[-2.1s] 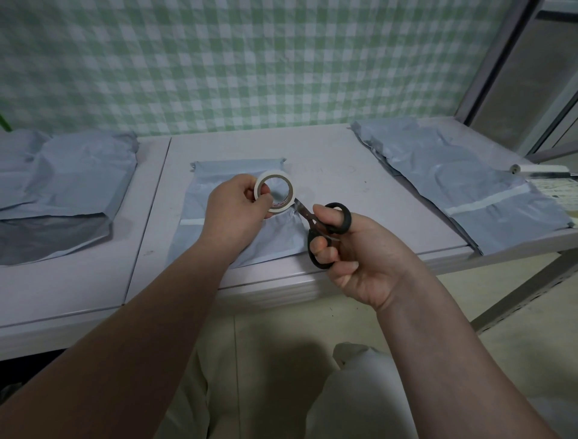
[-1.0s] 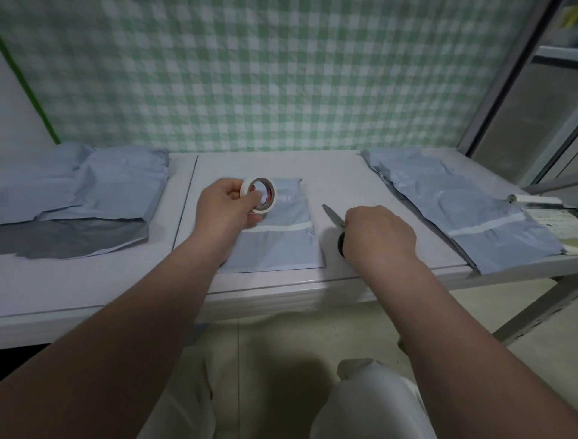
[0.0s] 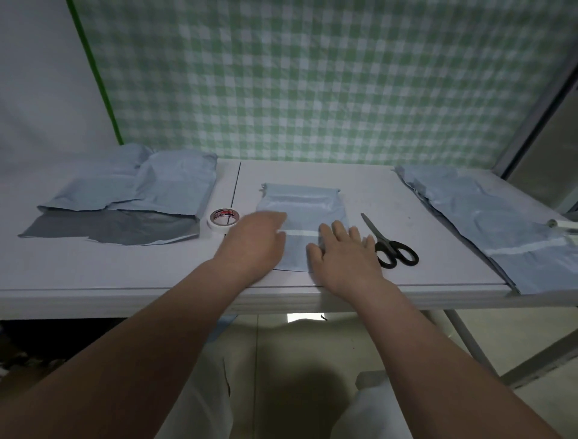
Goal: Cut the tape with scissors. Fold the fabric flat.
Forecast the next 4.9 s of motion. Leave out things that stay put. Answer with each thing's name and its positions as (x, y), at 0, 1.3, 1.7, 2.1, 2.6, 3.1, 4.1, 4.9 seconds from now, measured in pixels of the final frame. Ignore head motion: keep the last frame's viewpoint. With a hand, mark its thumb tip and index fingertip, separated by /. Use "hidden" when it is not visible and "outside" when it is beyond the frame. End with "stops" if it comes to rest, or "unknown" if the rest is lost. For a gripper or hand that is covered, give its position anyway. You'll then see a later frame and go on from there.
white tape roll: (224, 220) (224, 220) (224, 220) (224, 220) (224, 220) (224, 220) (262, 207) (305, 202)
gray-blue plastic mailer bag: (302, 227) (356, 168) (379, 166) (379, 184) (371, 184) (378, 188) stops
gray-blue plastic mailer bag: (164, 196) (164, 196) (164, 196) (164, 196) (164, 196) (164, 196) (217, 186) (264, 258)
left hand: (277, 229)/(281, 221) (341, 173)/(345, 167) (370, 172)/(374, 155) (370, 179)/(371, 177) (340, 189)/(349, 185) (221, 189)/(229, 176) (204, 145)/(211, 148) (241, 226)/(239, 196)
right hand: (314, 242)/(322, 230) (380, 175)/(384, 161) (399, 165)/(390, 151) (414, 181)/(401, 179) (405, 191)/(401, 193) (316, 209)/(314, 211) (275, 213)/(267, 215) (320, 208)/(317, 209)

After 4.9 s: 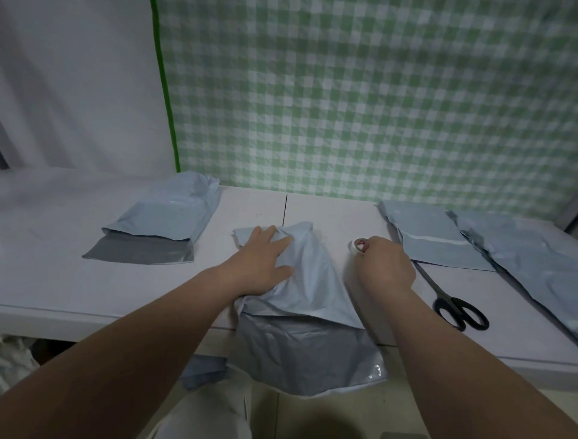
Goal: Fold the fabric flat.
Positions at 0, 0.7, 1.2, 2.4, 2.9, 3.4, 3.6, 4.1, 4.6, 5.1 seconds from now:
white tape roll: (360, 246) (378, 249) stops
gray-blue plastic mailer bag: (303, 294) (309, 286) (296, 279) (305, 273) (318, 245) (308, 313) (308, 314) (313, 302) (313, 289) (308, 283)
left hand: (292, 265)/(289, 233) (285, 240)/(285, 224) (281, 251)/(283, 229) (292, 310)/(287, 248) (257, 226)/(276, 221) (293, 288)/(273, 297) (309, 264)/(314, 252) (317, 264)/(325, 241) (311, 256)/(314, 236) (293, 257)/(286, 243)
right hand: (373, 253)/(369, 253) (306, 257)/(310, 243) (297, 276)/(290, 275) (358, 295)/(343, 265) (397, 246)/(370, 232) (317, 301)/(357, 316) (320, 250)/(324, 248) (317, 258)/(329, 239) (317, 252)/(331, 246) (328, 259)/(345, 241)

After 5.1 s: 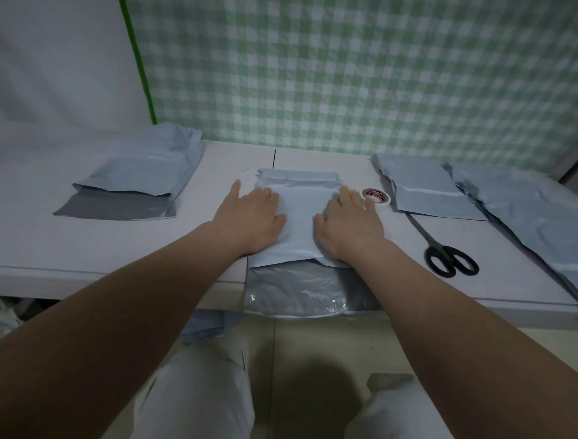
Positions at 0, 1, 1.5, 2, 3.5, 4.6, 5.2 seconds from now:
gray-blue plastic mailer bag: (300, 240) (305, 244) (306, 243) (307, 233) (308, 229) (300, 229) (301, 229)
left hand: (282, 210)/(275, 198) (252, 331)/(290, 258) (276, 302)/(279, 258) (283, 289)/(285, 238) (258, 237)/(260, 232) (264, 259)/(271, 247) (267, 260)/(270, 240)
right hand: (319, 212)/(337, 194) (335, 342)/(336, 250) (364, 283)/(344, 260) (369, 242)/(371, 267) (359, 241)/(366, 256) (331, 225)/(339, 205) (316, 248)/(328, 231)

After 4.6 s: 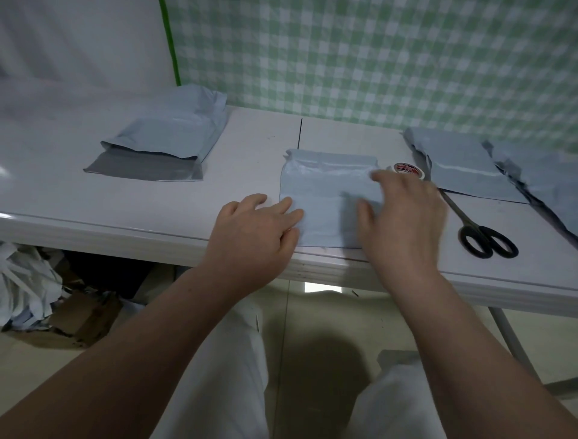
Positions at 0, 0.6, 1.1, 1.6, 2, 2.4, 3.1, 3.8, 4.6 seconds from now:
gray-blue plastic mailer bag: (330, 198) (330, 199) (333, 196) (336, 198) (339, 201) (339, 203) (342, 203) (342, 204) (330, 200)
left hand: (292, 226)/(297, 216) (296, 227)/(296, 209) (302, 228)/(321, 238) (335, 244)/(332, 243) (316, 242)/(312, 239) (290, 241)/(289, 235) (286, 242)/(290, 232) (378, 270)/(389, 240) (301, 200)/(308, 177)
right hand: (363, 196)/(373, 176) (345, 219)/(356, 204) (334, 230)/(331, 239) (337, 240)/(340, 248) (356, 243)/(361, 252) (381, 245)/(373, 238) (327, 261)/(327, 259) (395, 263)/(392, 261) (352, 206)/(352, 187)

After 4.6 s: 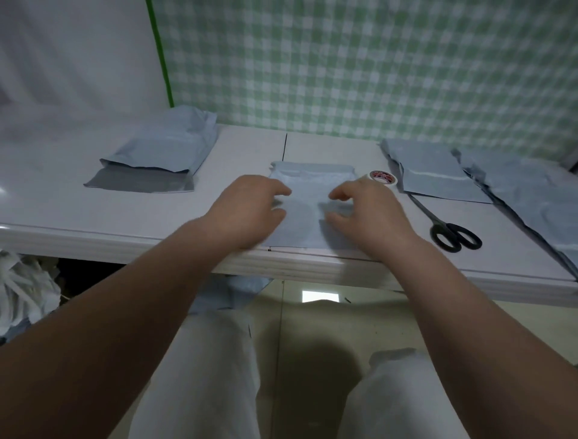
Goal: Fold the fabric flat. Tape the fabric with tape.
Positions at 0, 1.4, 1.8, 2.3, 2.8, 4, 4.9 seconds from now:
white tape roll: (381, 179) (381, 179) (381, 179) (381, 179) hidden (319, 188) (301, 190)
gray-blue plastic mailer bag: (310, 205) (307, 203) (312, 205) (317, 205) (318, 204) (339, 172) (339, 172)
left hand: (283, 206)/(289, 186) (269, 203)/(276, 194) (297, 217)/(306, 216) (302, 218)/(303, 206) (308, 227)/(314, 201) (305, 179)/(312, 172) (293, 190)/(297, 177)
right hand: (330, 210)/(330, 193) (299, 217)/(314, 205) (300, 214)/(312, 206) (334, 208)/(337, 206) (376, 198)/(357, 197) (331, 170)/(318, 172) (308, 197)/(304, 174)

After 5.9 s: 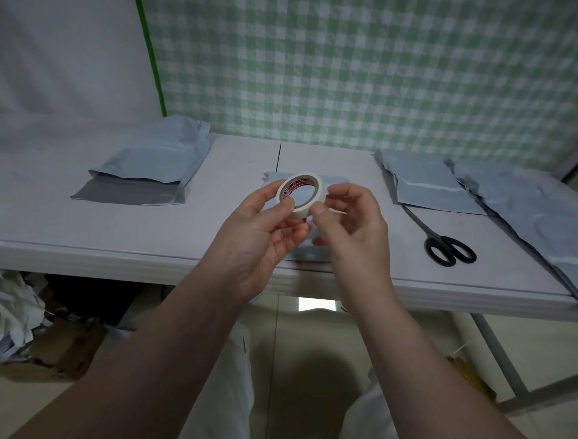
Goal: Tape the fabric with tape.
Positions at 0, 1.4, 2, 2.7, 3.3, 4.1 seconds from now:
white tape roll: (301, 195) (306, 201) (314, 198) (307, 205) (303, 203) (311, 200)
left hand: (294, 198)/(296, 180) (293, 207)/(293, 194) (291, 206)/(295, 191) (294, 211)/(292, 183) (291, 213)/(283, 185) (290, 209)/(288, 190)
right hand: (313, 206)/(320, 196) (301, 221)/(289, 198) (298, 214)/(307, 187) (297, 217)/(293, 202) (294, 220)/(289, 201) (300, 212)/(302, 214)

